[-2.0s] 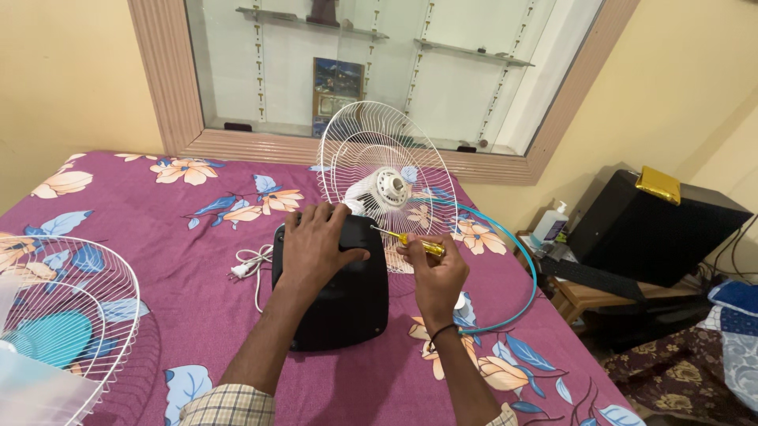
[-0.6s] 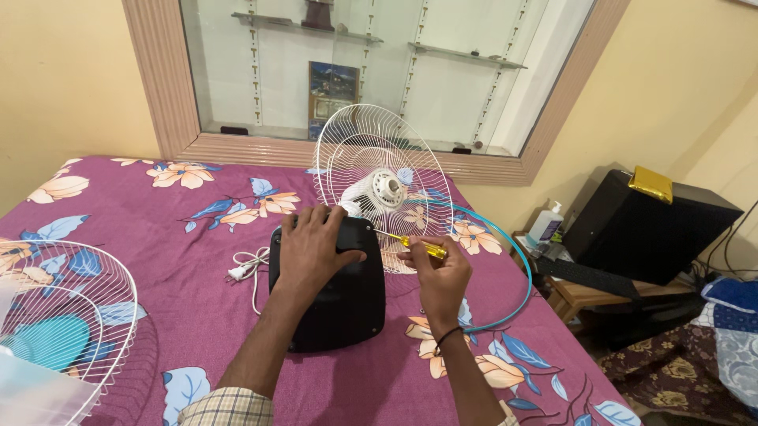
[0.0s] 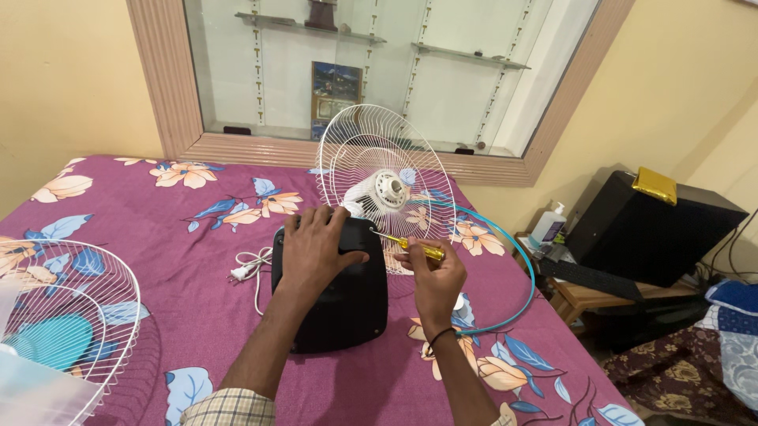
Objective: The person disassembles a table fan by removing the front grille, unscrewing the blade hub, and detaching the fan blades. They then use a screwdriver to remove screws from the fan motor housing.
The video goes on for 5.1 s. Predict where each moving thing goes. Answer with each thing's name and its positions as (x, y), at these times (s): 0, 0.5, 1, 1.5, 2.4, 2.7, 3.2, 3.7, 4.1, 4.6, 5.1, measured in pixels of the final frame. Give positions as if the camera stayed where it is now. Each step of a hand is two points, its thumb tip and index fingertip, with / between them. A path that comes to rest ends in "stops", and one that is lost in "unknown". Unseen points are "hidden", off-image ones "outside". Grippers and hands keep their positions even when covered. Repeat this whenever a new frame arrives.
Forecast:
yellow-handled screwdriver: (410, 245) (410, 244) (407, 243) (389, 239) (408, 245) (407, 244) (388, 238) (414, 240) (408, 244) stops
right hand: (413, 241)/(412, 243) (415, 239)/(414, 242) (405, 240)/(409, 240) (395, 252)/(392, 241) (413, 243)/(410, 244) (408, 243)/(410, 242) (394, 245)/(391, 238) (418, 240)/(418, 236) (413, 244)/(413, 239) stops

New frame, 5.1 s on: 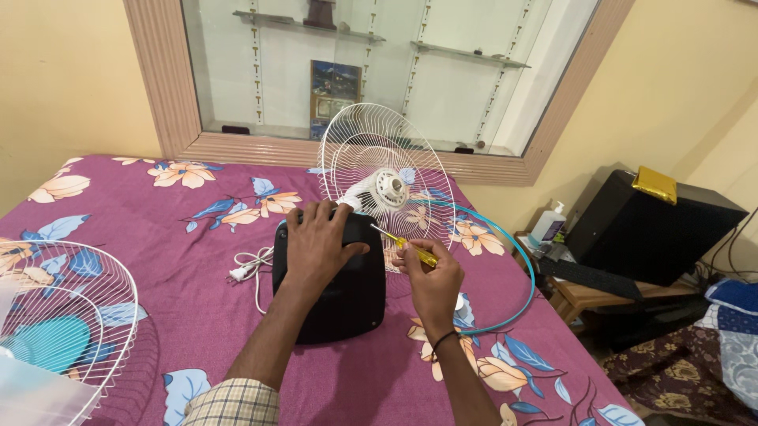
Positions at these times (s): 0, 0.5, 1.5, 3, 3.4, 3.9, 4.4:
yellow-handled screwdriver: (405, 245) (392, 242) (403, 245) (404, 247) (404, 247) (389, 241) (389, 239)
right hand: (407, 244)/(407, 242) (407, 258)/(392, 243) (411, 244)/(404, 244) (416, 246)/(404, 253) (412, 246)/(403, 248) (388, 248)/(393, 239) (400, 259)/(398, 247)

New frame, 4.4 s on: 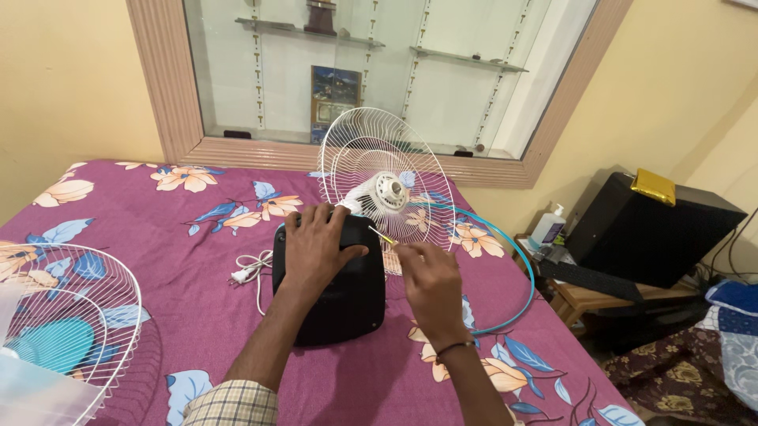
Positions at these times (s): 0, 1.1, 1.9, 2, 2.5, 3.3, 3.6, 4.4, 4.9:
yellow-handled screwdriver: (390, 240) (402, 314) hidden hidden hidden (408, 317) stops
small black rubber foot: (368, 227) (368, 227) (371, 223) (371, 225) (367, 224) (388, 249) (393, 278) (435, 307) (428, 309)
left hand: (364, 253)/(342, 208) (369, 249)/(341, 207) (359, 247)/(339, 205) (360, 247)/(340, 205) (360, 250)/(341, 205) (366, 248)/(340, 205) (363, 253)/(344, 218) (435, 310)/(433, 296) (404, 305)/(411, 289)
right hand: (401, 260)/(399, 248) (404, 323)/(411, 314) (358, 223)/(374, 225) (362, 223)/(373, 227) (364, 229)/(367, 220) (394, 244)/(392, 242) (401, 281)/(399, 277) (437, 302)/(432, 307) (427, 307)/(427, 301)

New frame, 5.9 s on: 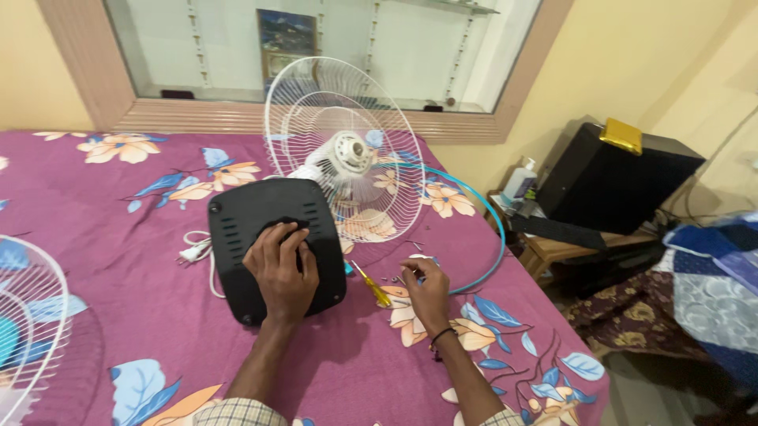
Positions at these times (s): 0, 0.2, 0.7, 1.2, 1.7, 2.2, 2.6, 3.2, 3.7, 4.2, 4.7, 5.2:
yellow-handled screwdriver: (373, 286) (373, 286) (373, 286) (371, 281) (380, 245) (364, 232) (317, 222) (272, 232) (268, 237) (266, 236) (266, 234) (257, 233)
left hand: (304, 244)/(303, 230) (266, 235)/(259, 221) (211, 238)/(191, 228) (203, 242)/(194, 234) (241, 225)/(207, 201) (269, 220)/(248, 194) (274, 226)/(250, 195) (270, 225)/(245, 184) (255, 208)/(250, 194) stops
right hand: (405, 270)/(403, 263) (391, 271)/(389, 264) (375, 272)/(375, 260) (379, 291)/(379, 279) (384, 253)/(391, 244) (364, 236)/(365, 231) (320, 229)/(320, 216) (279, 240)/(283, 225) (270, 246)/(277, 231) (268, 244)/(275, 228) (268, 242)/(275, 228) (261, 247)/(265, 231)

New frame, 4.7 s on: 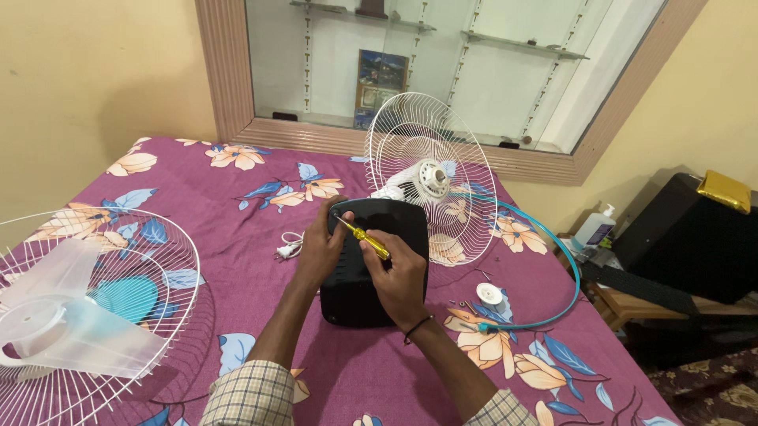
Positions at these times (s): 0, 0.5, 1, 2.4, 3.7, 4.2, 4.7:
yellow-handled screwdriver: (362, 237) (355, 235) (364, 231) (445, 299) hidden hidden hidden
small black rubber foot: (335, 215) (335, 215) (335, 215) hidden (372, 256) (375, 254) (393, 242)
left hand: (351, 214)/(345, 200) (351, 214)/(344, 200) (348, 216)/(342, 200) (394, 241)/(377, 215) (378, 257)/(358, 199) (378, 257)/(360, 193) (379, 246)/(366, 205)
right hand: (363, 244)/(369, 233) (357, 248)/(361, 234) (371, 246)/(370, 227) (448, 307)/(450, 298) (372, 263)/(372, 251) (376, 258)/(377, 254) (405, 237)/(401, 240)

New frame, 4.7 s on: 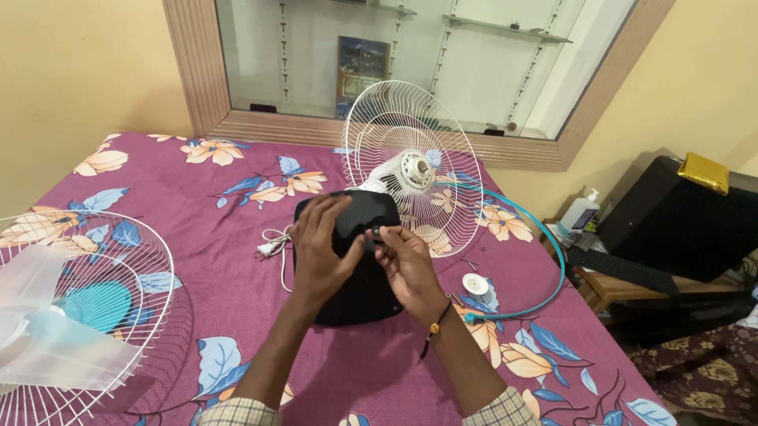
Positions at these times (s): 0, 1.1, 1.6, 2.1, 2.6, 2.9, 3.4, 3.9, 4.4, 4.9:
small black rubber foot: (373, 237) (378, 232) (379, 233) (377, 235) (396, 239) (462, 256) (457, 286) (459, 288) hidden hidden
small silver screw: (375, 232) (379, 229) (380, 231) (376, 234) (364, 234) (391, 241) (452, 279) (451, 282) stops
left hand: (360, 241)/(345, 199) (376, 239)/(371, 230) (376, 239)/(374, 230) (374, 241)/(369, 237) (363, 239)/(359, 234) (391, 246)/(383, 239) (454, 283)/(451, 262) (451, 285)/(448, 258) (448, 290)/(445, 259) (422, 268)/(428, 253)
right hand: (387, 231)/(383, 234) (387, 233)/(382, 230) (385, 234)/(378, 230) (383, 237)/(379, 234) (405, 243)/(403, 238) (463, 259)/(471, 250) (456, 294)/(464, 266) (469, 284)/(472, 269) (452, 286)/(448, 280) (454, 281)/(454, 280)

